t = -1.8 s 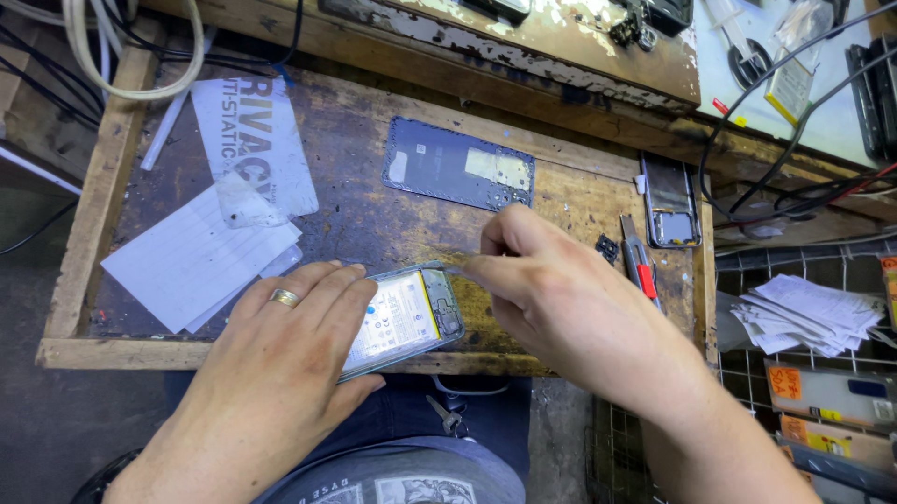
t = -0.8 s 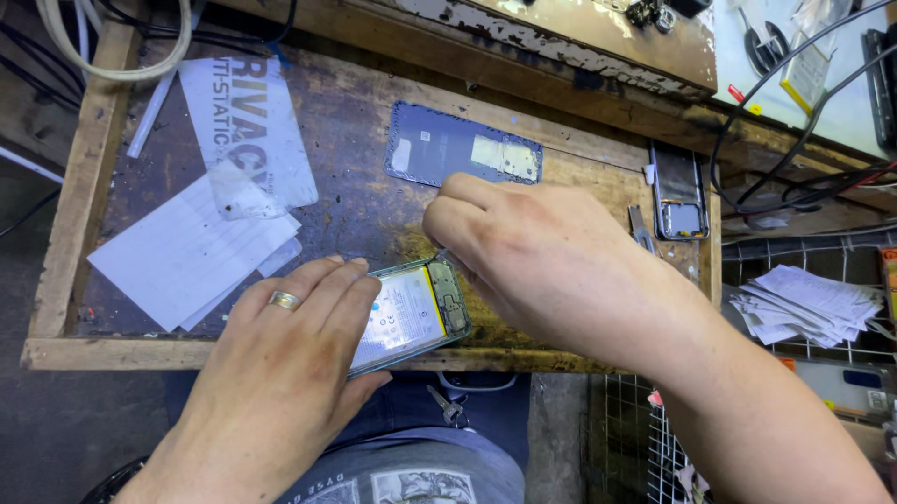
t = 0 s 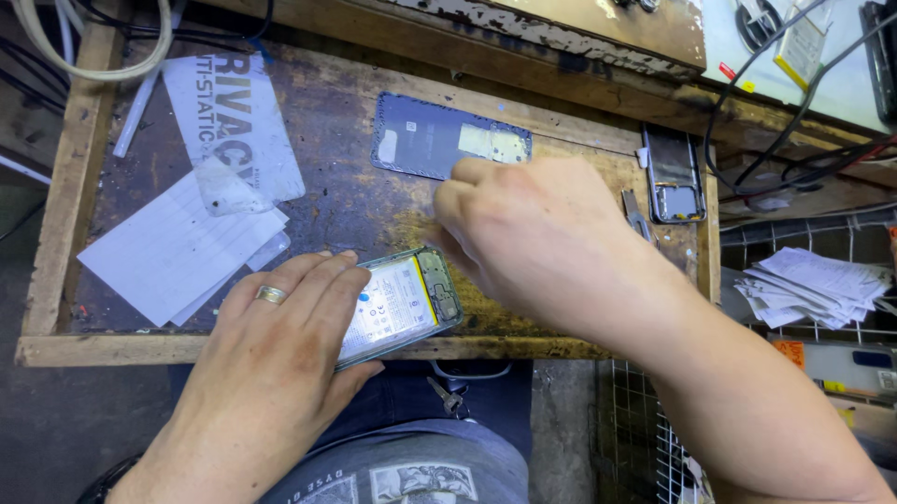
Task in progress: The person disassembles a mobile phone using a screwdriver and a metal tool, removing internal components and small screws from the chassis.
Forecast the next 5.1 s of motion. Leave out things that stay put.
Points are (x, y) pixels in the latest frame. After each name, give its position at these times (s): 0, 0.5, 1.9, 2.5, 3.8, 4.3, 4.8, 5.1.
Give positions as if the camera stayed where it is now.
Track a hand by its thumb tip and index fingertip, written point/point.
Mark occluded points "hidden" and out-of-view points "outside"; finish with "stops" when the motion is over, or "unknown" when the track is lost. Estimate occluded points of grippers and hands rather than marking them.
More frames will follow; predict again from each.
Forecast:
teal Oppo smartphone: (376, 311) (388, 314) (431, 336) (437, 326) (444, 331) stops
silver precision screwdriver: (492, 221) (526, 208) (514, 267) stops
left hand: (366, 374)/(357, 272) (374, 377)/(373, 292) (471, 382)/(435, 259) (484, 371)/(425, 259) (480, 385)/(409, 280) (479, 384)/(410, 284) (482, 381)/(413, 281) (482, 383)/(420, 285)
right hand: (437, 232)/(469, 224) (535, 222)/(535, 203) (470, 369)/(444, 333) (490, 321)/(481, 303) (490, 336)/(490, 322) (493, 332)/(496, 318) stops

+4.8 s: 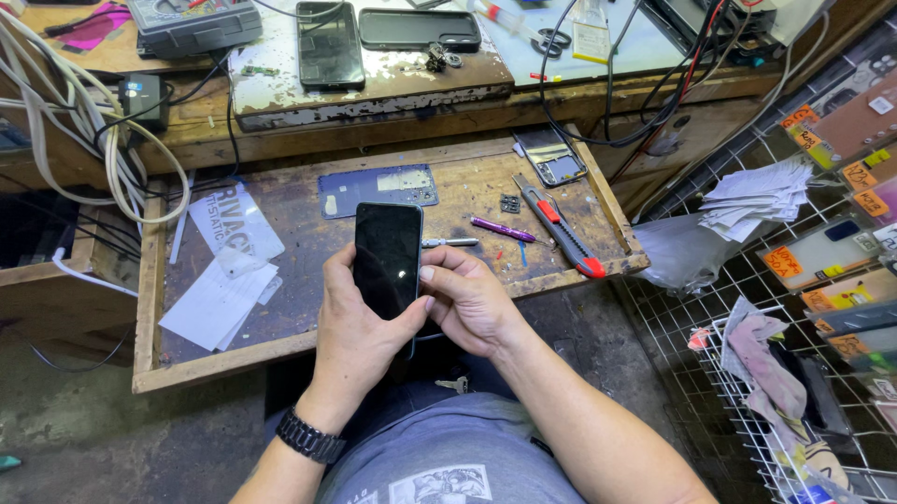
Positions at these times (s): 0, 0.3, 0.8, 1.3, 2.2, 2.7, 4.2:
teal Oppo smartphone: (387, 279) (387, 277) (386, 276) (388, 273) (410, 270) (352, 287) (361, 364)
left hand: (424, 302)/(349, 247) (423, 302)/(354, 247) (425, 303)/(352, 247) (425, 303)/(353, 245) (412, 301)/(401, 278) (359, 333)/(303, 282) (357, 419)/(324, 329)
right hand: (424, 270)/(419, 263) (425, 270)/(418, 263) (426, 271)/(419, 263) (420, 277)/(407, 263) (428, 263)/(405, 253) (385, 283)/(371, 267) (449, 274)/(448, 266)

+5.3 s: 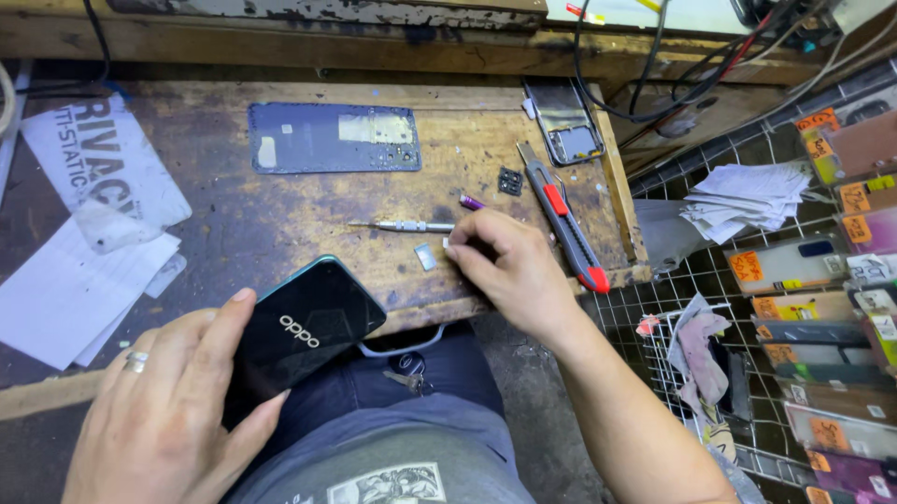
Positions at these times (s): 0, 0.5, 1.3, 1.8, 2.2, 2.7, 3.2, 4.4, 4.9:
teal Oppo smartphone: (292, 339) (300, 329) (301, 338) (305, 337) (305, 335) (308, 337) (306, 338) (323, 354) (332, 360)
silver precision screwdriver: (404, 225) (404, 225) (404, 225) (409, 226) (404, 208) (400, 204) (412, 230) (440, 269) (440, 269)
small SIM tray: (425, 258) (425, 258) (421, 238) (420, 243) (417, 244) (415, 243) (416, 241) (419, 246) (394, 270)
left hand: (276, 403)/(238, 291) (263, 400)/(245, 280) (266, 403)/(248, 293) (265, 405)/(250, 293) (265, 402)/(252, 291) (267, 404)/(259, 290) (264, 402)/(256, 290) (276, 426)/(278, 319) (287, 406)/(318, 349)
right hand: (453, 246)/(457, 239) (452, 253)/(449, 236) (444, 263)/(427, 241) (440, 267)/(427, 244) (453, 272)/(426, 241) (460, 267)/(424, 242) (462, 268)/(424, 244) (435, 254)/(428, 239) (422, 281)/(420, 269)

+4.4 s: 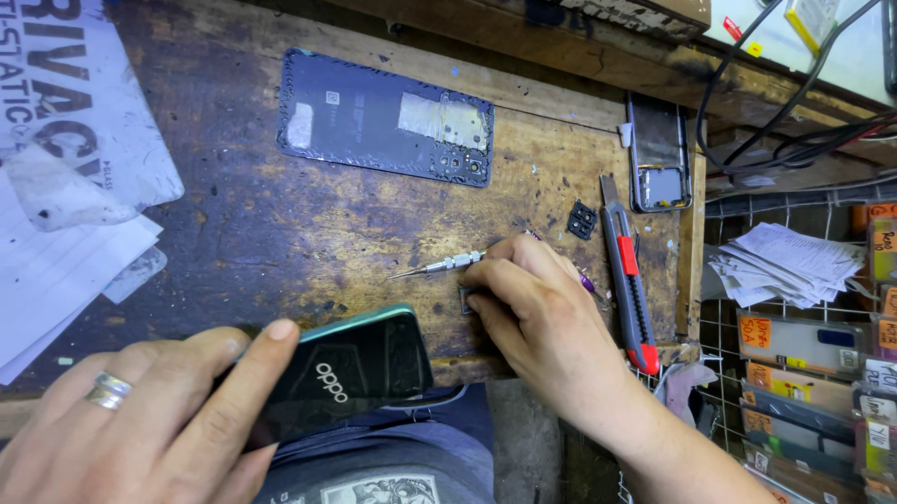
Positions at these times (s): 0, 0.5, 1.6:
teal Oppo smartphone: (320, 385) (332, 405) outside
small SIM tray: (465, 298) (446, 352) (418, 498)
left hand: (250, 461)/(274, 339) (270, 458)/(317, 389) outside/(343, 492)
right hand: (479, 304)/(474, 286) (471, 364)/(473, 352) outside/(426, 500)

